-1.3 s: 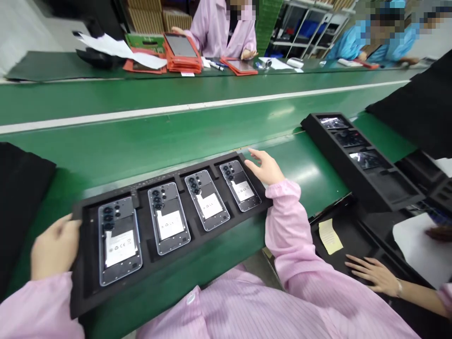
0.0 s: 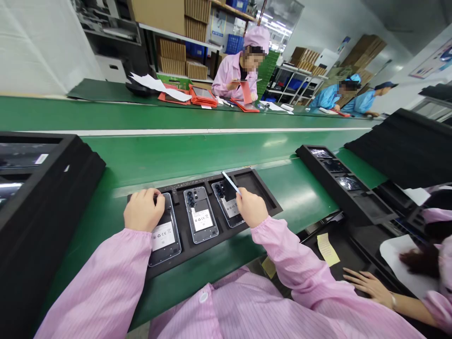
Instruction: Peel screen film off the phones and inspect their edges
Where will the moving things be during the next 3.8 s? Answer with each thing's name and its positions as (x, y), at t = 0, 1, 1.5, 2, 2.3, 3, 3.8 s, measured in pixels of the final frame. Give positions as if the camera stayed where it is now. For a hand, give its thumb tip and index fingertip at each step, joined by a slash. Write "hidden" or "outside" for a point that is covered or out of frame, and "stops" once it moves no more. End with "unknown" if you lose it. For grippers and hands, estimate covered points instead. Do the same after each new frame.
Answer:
light blue phone: (163, 231) (163, 223) (161, 224) (163, 223) (193, 208) (196, 210) (195, 212)
light blue phone: (227, 204) (223, 198) (192, 205) (200, 208) (205, 202) (206, 207) (206, 209)
light blue phone: (232, 185) (228, 194) (198, 202) (207, 204) (213, 199) (211, 203) (211, 205)
left hand: (159, 195)/(161, 198) (145, 182)/(174, 182) (147, 183)/(171, 182) (145, 175)/(165, 177) (191, 163)/(188, 162) (185, 174)/(190, 175) (196, 181)/(198, 177)
right hand: (239, 195)/(239, 198) (215, 198)/(229, 176) (186, 216)/(200, 185) (189, 208)/(204, 177) (197, 214)/(205, 166) (193, 214)/(186, 185) (192, 215)/(192, 178)

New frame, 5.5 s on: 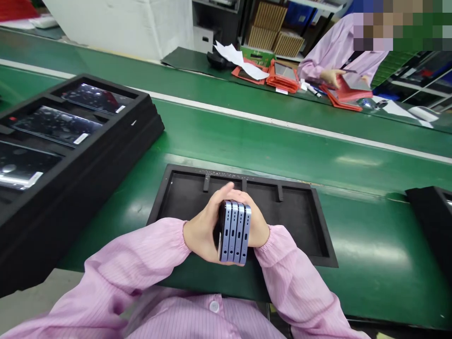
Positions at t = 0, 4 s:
left hand: (243, 270)/(236, 187) (240, 280)/(241, 200)
right hand: (216, 234)/(224, 195) (214, 242)/(218, 205)

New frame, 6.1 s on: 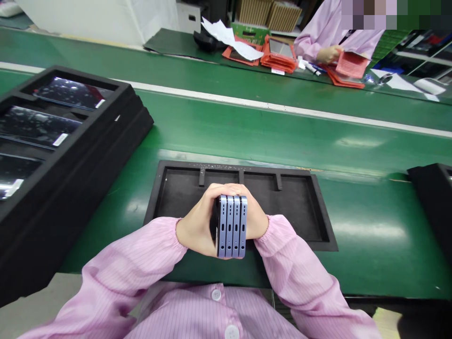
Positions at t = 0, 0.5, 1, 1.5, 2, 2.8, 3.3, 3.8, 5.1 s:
light blue phone: (222, 226) (223, 224) (223, 222) (222, 220) (223, 213) (225, 214) (227, 197) (224, 222) (210, 223)
light blue phone: (230, 226) (230, 224) (229, 222) (229, 221) (230, 213) (231, 214) (233, 197) (231, 222) (216, 222)
light blue phone: (236, 226) (236, 224) (236, 222) (235, 221) (236, 213) (238, 214) (239, 197) (238, 223) (222, 221)
light blue phone: (243, 227) (243, 225) (243, 223) (242, 222) (243, 213) (244, 214) (246, 196) (245, 224) (229, 220)
left hand: (241, 272)/(239, 194) (241, 271)/(239, 192) (241, 272)/(239, 192) (239, 270)/(236, 189) (241, 255)/(236, 184) (246, 261)/(238, 185) (223, 190)/(234, 171) (241, 270)/(240, 192) (230, 257)/(226, 240)

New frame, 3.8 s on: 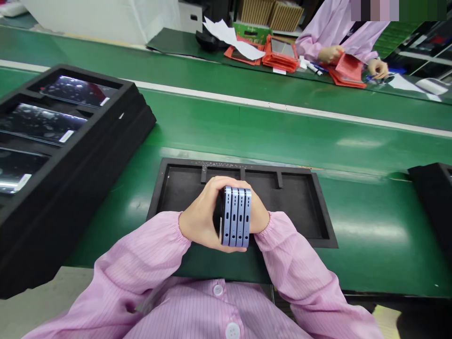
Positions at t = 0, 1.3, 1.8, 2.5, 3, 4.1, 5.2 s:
light blue phone: (227, 217) (213, 219) (208, 228) (215, 219) (215, 206) (213, 208) (213, 211)
light blue phone: (234, 217) (218, 217) (215, 228) (221, 222) (221, 206) (220, 208) (220, 210)
light blue phone: (240, 218) (224, 216) (222, 229) (228, 222) (228, 208) stops
light blue phone: (246, 218) (230, 216) (227, 228) (235, 222) (234, 208) stops
left hand: (243, 263)/(243, 187) (231, 252)/(228, 234) (211, 250)/(207, 208) (224, 185)/(221, 175) (224, 180)/(226, 163) (217, 204)/(232, 169) (223, 211)/(229, 175)

